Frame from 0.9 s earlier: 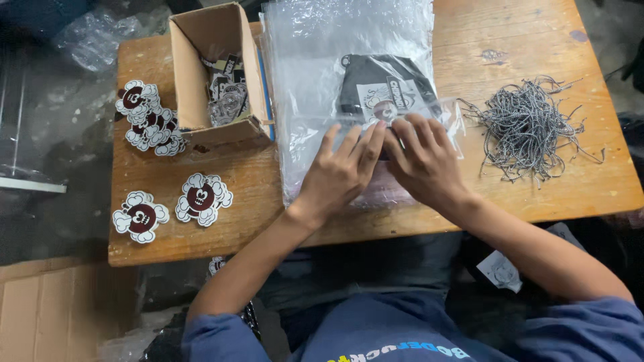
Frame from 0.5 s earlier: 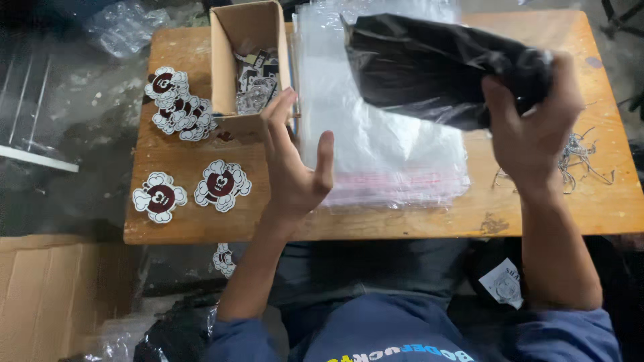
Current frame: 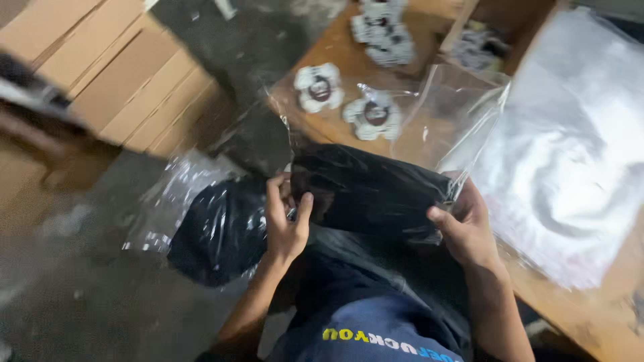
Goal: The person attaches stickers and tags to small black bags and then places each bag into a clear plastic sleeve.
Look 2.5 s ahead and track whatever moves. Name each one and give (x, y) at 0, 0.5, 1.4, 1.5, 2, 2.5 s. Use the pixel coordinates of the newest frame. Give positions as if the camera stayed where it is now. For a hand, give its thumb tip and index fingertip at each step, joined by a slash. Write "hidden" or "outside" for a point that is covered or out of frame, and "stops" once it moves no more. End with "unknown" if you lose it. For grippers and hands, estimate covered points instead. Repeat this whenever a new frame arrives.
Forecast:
black bag in clear plastic sleeve: (370, 191) (214, 242) (223, 229) (226, 231) (226, 231) hidden
left hand: (307, 195)/(291, 174) (169, 291)/(158, 300) (187, 268)/(178, 267) (177, 266)/(170, 266) (449, 264)/(453, 263) outside
right hand: (420, 205)/(431, 177) (187, 213)/(205, 198) (210, 200)/(202, 194) (216, 203)/(201, 191) (553, 291)/(538, 282) outside

